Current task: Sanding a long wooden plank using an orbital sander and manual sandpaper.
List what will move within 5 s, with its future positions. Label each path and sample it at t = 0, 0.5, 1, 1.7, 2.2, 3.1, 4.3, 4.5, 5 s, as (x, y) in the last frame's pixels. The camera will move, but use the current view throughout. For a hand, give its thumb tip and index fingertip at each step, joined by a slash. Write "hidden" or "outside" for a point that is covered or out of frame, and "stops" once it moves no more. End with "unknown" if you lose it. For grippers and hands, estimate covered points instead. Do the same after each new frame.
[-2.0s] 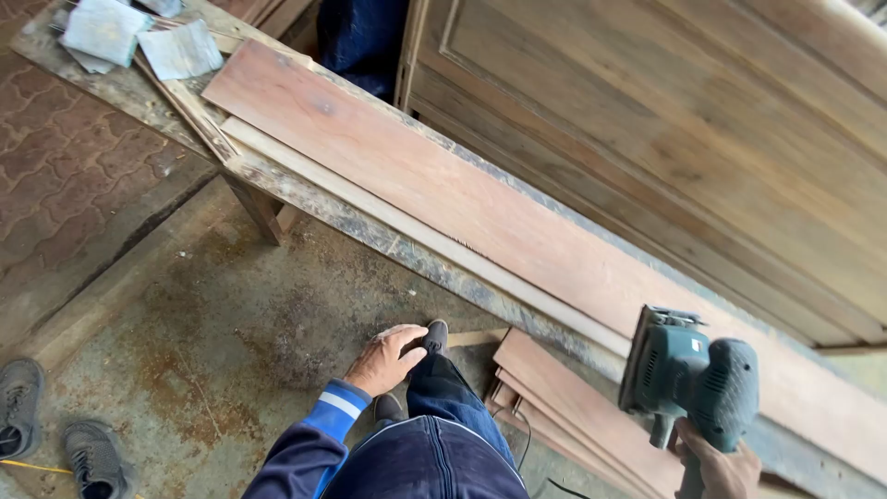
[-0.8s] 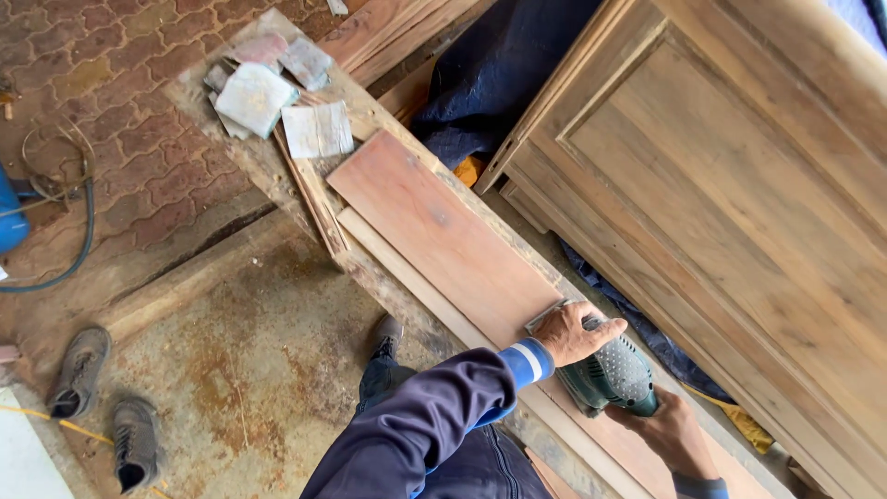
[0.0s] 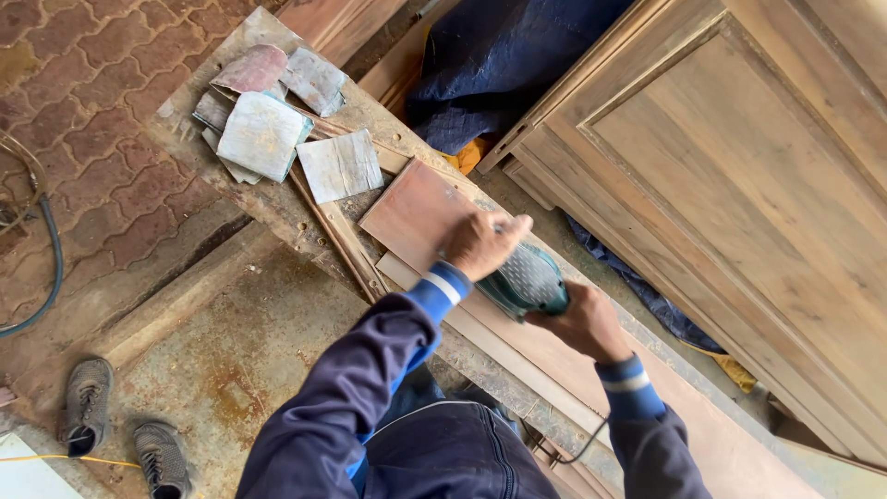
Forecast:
teal orbital sander: (514, 273) (465, 230) (665, 364) (752, 445) (616, 329) (413, 205) (424, 212) (462, 244) (636, 394)
left hand: (525, 216)/(507, 243) (462, 167)/(444, 199) (694, 318)/(667, 329) (800, 423)/(761, 406) (634, 275)/(610, 296) (395, 134)/(390, 166) (413, 139)/(401, 175) (451, 173)/(445, 205) (662, 352)/(639, 359)
right hand: (530, 319)/(544, 305) (479, 276)/(501, 252) (674, 405)/(684, 392) (757, 486)/(767, 473) (630, 369)/(642, 351) (432, 246)/(450, 222) (441, 254)/(457, 231) (476, 284)/(494, 264) (646, 435)/(658, 417)

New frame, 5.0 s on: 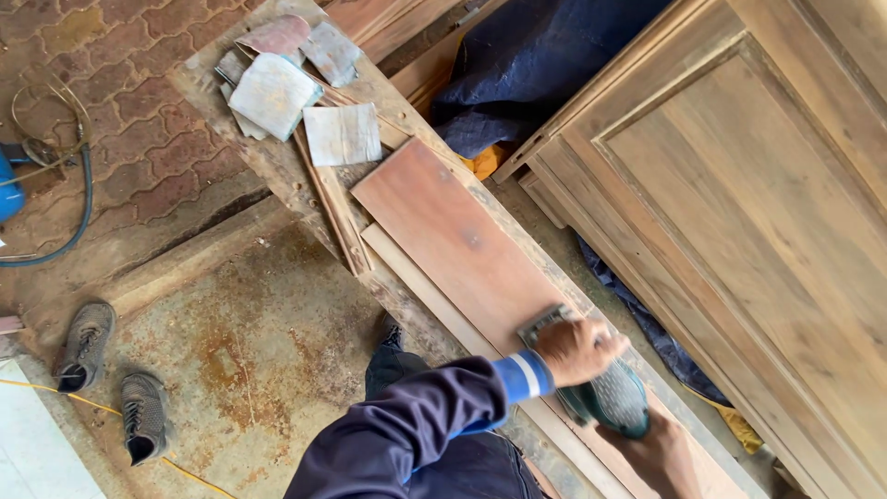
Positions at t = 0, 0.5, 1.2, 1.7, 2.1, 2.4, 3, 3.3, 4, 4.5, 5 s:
teal orbital sander: (596, 384) (649, 460) (458, 282) (392, 201) (464, 303) (569, 404) (673, 487) (619, 406) (422, 182) (425, 155) (441, 230)
left hand: (625, 340)/(604, 348) (689, 436)/(667, 426) (453, 216)/(438, 244) (377, 123)/(375, 156) (465, 243)/(457, 264) (591, 362)/(577, 362) (710, 468)/(689, 448) (659, 372)/(632, 372) (420, 97)/(407, 127) (424, 63)/(416, 101) (447, 166)/(441, 192)
right hand: (600, 427)/(617, 413) (640, 498)/(654, 482) (462, 321)/(490, 310) (400, 243)/(422, 227) (465, 342)/(489, 322) (575, 448)/(588, 428) outside (621, 448)/(638, 441) (429, 222)/(451, 206) (431, 193)/(451, 187) (446, 270)/(467, 254)

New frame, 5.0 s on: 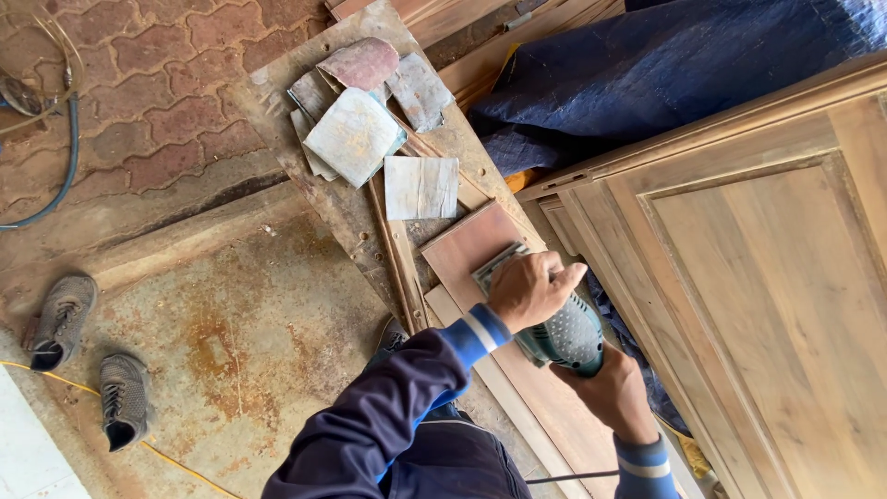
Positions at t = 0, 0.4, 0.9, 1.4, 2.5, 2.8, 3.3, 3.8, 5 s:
teal orbital sander: (554, 323) (531, 255) (552, 247) (522, 272) (662, 447) (620, 380) (549, 234) (605, 300) (544, 247)
left hand: (578, 264)/(556, 280) (547, 182)/(523, 210) (582, 169)/(553, 193) (526, 195)/(506, 224) (716, 411)/(690, 408) (669, 337)/(645, 343) (585, 175)/(563, 188) (644, 248)/(614, 260) (566, 184)/(544, 203)
right hand: (555, 367)/(574, 349) (533, 302)/(556, 288) (551, 287)/(566, 281) (523, 314)/(544, 298) (645, 488)/(657, 496) (611, 420)/(619, 425) (536, 272)/(561, 275) (591, 334)/(608, 330) (535, 287)/(557, 279)

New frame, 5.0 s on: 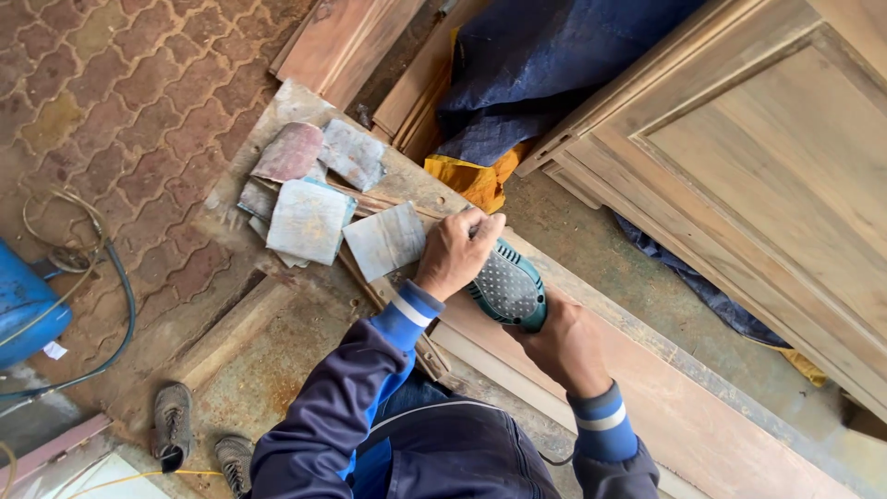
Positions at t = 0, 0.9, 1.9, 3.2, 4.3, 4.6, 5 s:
teal orbital sander: (502, 281) (594, 407) (628, 371) (581, 321) (557, 360) (670, 403) (787, 492)
left hand: (498, 216)/(488, 237) (624, 360)/(602, 374) (661, 319)/(640, 332) (610, 261)/(590, 278) (554, 302)/(547, 313) (698, 356)/(677, 362) (852, 462)/(824, 450)
right hand: (506, 324)/(528, 305) (588, 448)/(613, 443) (624, 413)/(642, 408) (581, 364)/(598, 363) (562, 407)/(575, 391) (667, 450)/(676, 435) outside

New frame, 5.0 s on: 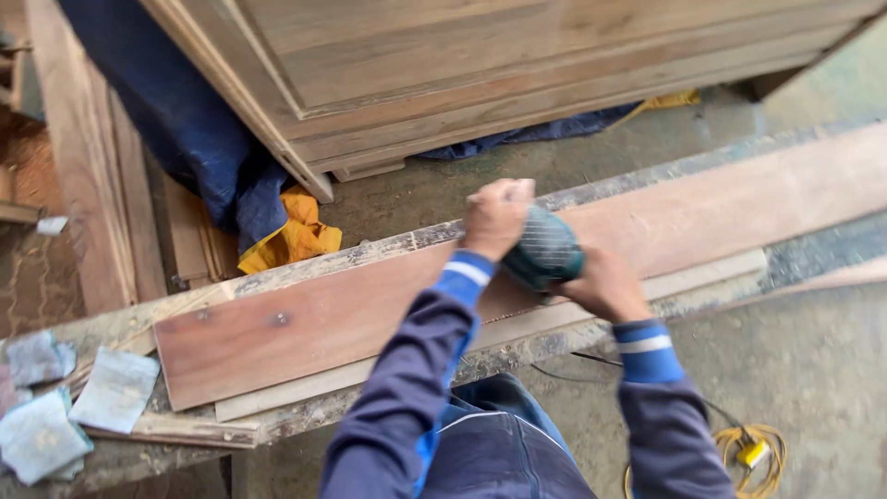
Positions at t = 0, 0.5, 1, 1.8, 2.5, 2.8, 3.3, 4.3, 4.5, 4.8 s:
teal orbital sander: (535, 248) (565, 258) (396, 280) (560, 263) (723, 209) (670, 207) (561, 243) (650, 282) (577, 292) (511, 301)
left hand: (528, 181)/(521, 189) (558, 197)/(549, 207) (365, 232)/(371, 238) (542, 213)/(539, 217) (729, 147)/(716, 155) (664, 143)/(655, 153) (530, 201)/(533, 208) (648, 238)/(643, 239) (549, 257)/(551, 256) (470, 279)/(479, 281)
right hand: (553, 289)/(568, 270) (581, 292)/(601, 284) (437, 309)/(440, 291) (570, 299)/(585, 284) (729, 245)/(745, 252) (682, 238)/(698, 236) (593, 273)/(595, 254) (672, 319)/(680, 307) (596, 326)/(609, 306) (545, 330)/(548, 301)

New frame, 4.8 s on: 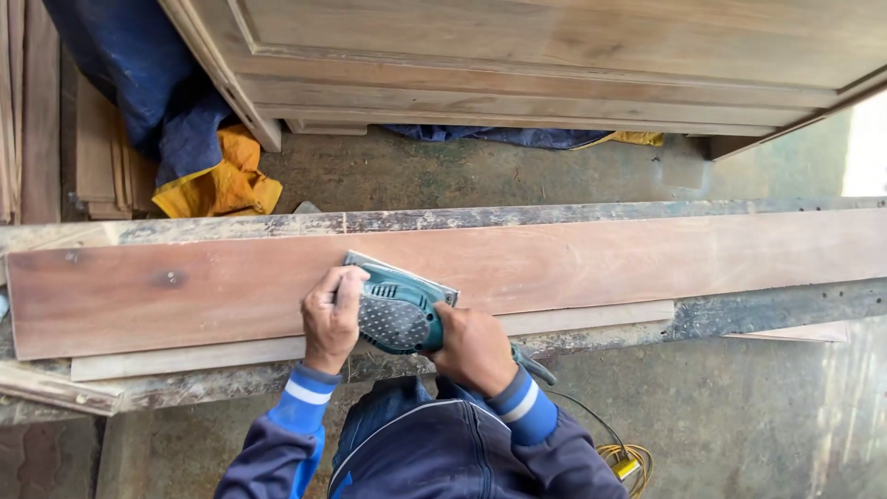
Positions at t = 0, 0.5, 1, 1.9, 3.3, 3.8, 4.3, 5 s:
teal orbital sander: (396, 308) (531, 256) (733, 233) (654, 230) (416, 304) (343, 293) (50, 296) (21, 298)
left hand: (354, 275)/(367, 279) (505, 229)/(495, 207) (580, 273)/(562, 228) (421, 288)/(377, 264) (419, 241)/(409, 253) (329, 237)/(322, 240) (2, 231)/(12, 259) outside
right hand: (425, 346)/(438, 317) (540, 297)/(555, 277) (742, 268)/(752, 276) (684, 268)/(696, 265) (428, 342)/(453, 319) (374, 326)/(401, 319) (81, 334)/(113, 300) (83, 327)/(86, 308)

